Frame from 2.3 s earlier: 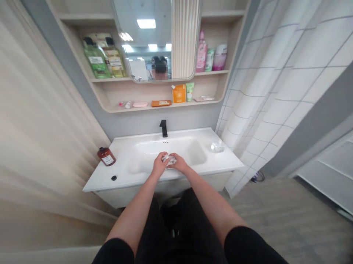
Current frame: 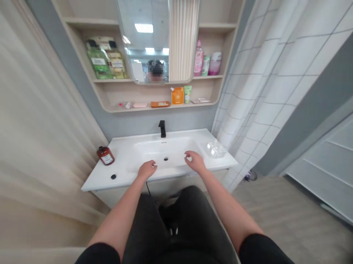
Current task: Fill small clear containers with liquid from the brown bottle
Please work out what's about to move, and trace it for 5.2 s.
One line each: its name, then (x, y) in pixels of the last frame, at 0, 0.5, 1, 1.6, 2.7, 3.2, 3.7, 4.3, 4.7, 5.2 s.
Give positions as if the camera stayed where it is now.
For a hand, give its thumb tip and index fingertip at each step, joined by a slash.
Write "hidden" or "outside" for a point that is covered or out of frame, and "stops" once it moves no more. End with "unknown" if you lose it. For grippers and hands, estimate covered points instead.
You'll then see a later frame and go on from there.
brown bottle: (105, 155) (105, 155) (105, 155) (105, 155) (105, 155) (105, 155) (124, 160) (150, 167) (175, 181) (175, 183)
black bottle cap: (113, 177) (113, 177) (113, 177) (112, 174) (109, 166) hidden hidden (140, 161) (166, 179) (165, 184)
left hand: (155, 166)/(155, 164) (150, 164)/(153, 161) (112, 175)/(112, 168) (111, 176)/(114, 175) (110, 169)/(108, 168) unknown
right hand: (188, 157)/(187, 153) (170, 165)/(168, 163) (169, 166)/(168, 164) (169, 164)/(168, 163) (169, 164)/(168, 163) (169, 164)/(169, 162) (169, 163)/(169, 162) (158, 178)/(161, 158) (174, 190)/(173, 172) (175, 191)/(173, 174)

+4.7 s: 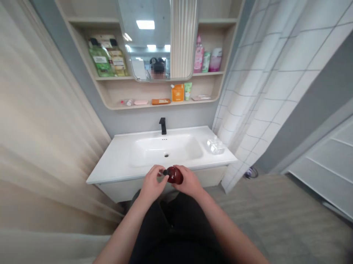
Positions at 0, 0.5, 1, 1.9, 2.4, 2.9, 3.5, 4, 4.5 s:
brown bottle: (175, 175) (175, 177) (175, 177) (209, 155) (222, 146) (219, 144) (219, 144) (219, 144) (214, 147)
black bottle cap: (165, 172) (165, 176) (167, 176) (210, 149) (225, 140) (223, 138) (223, 138) (223, 138) (217, 141)
left hand: (167, 175)/(167, 171) (166, 180)/(170, 170) (164, 177)/(168, 176) (142, 163)/(141, 162) (142, 164)/(141, 166) stops

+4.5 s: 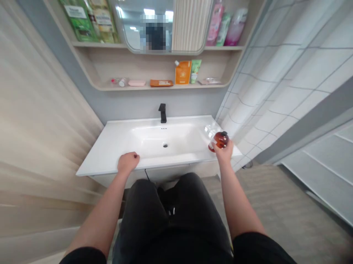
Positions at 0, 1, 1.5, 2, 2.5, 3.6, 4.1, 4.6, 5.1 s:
brown bottle: (220, 141) (171, 168) (173, 165) (171, 162) (193, 146) (156, 157) (101, 151) stops
black bottle cap: (224, 134) (165, 159) (167, 159) (160, 157) (119, 150) (113, 143) stops
small clear container: (213, 134) (213, 134) (213, 134) (213, 134) (213, 134) (213, 134) (213, 134) (216, 133) (201, 140)
left hand: (137, 156)/(137, 158) (168, 160)/(166, 157) (171, 159)/(172, 155) (169, 156)/(166, 158) (124, 150)/(119, 152) (161, 163)/(155, 151) (109, 150)/(95, 149) (101, 158)/(85, 157) (149, 153)/(148, 149)
right hand: (212, 142)/(223, 137) (165, 179)/(164, 156) (168, 178)/(167, 158) (171, 173)/(168, 155) (187, 150)/(194, 140) (155, 167)/(156, 147) (210, 138)/(217, 136) (210, 136)/(223, 131) (196, 145)/(202, 138)

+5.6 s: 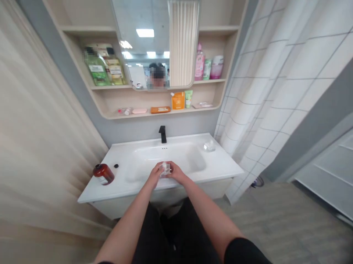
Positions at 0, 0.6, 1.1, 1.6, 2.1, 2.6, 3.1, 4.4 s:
white pump top with tube: (164, 166) (164, 166) (163, 166) (163, 164) (161, 163) (161, 161) (161, 161) (84, 205)
left hand: (164, 167)/(165, 163) (167, 170)/(164, 165) (168, 170)/(164, 165) (168, 170)/(163, 165) (165, 166)/(164, 160) (162, 163)/(164, 157) (162, 164)/(164, 157) (89, 202)/(84, 203)

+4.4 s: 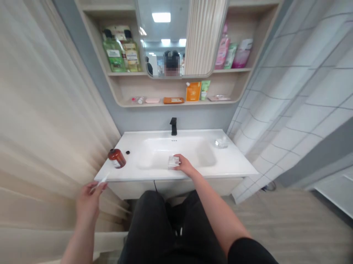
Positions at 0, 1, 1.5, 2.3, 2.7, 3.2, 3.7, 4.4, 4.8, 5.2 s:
brown bottle: (117, 158) (117, 158) (159, 157) (223, 155) (231, 155) (231, 155) (231, 155) (231, 153) (212, 149) (178, 154)
small clear container: (173, 162) (173, 162) (175, 162) (247, 174) (254, 178) (205, 166) (170, 165) (156, 155) (158, 153) (159, 152)
white pump top with tube: (100, 183) (103, 167) hidden hidden hidden hidden hidden hidden hidden hidden
left hand: (105, 182)/(100, 182) (107, 165)/(100, 163) unknown
right hand: (173, 168)/(174, 158) (173, 168)/(174, 158) (173, 168)/(175, 157) (243, 181)/(248, 169) (250, 183)/(256, 172) (204, 172)/(207, 159) (190, 167)/(195, 155) (222, 152)/(241, 148) (205, 153)/(213, 148) (176, 162)/(179, 152)

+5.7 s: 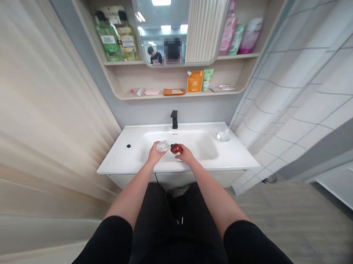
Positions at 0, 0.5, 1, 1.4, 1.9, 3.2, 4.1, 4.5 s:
left hand: (166, 152)/(161, 143) (165, 153)/(162, 143) (162, 153)/(163, 143) (162, 153)/(164, 144) stops

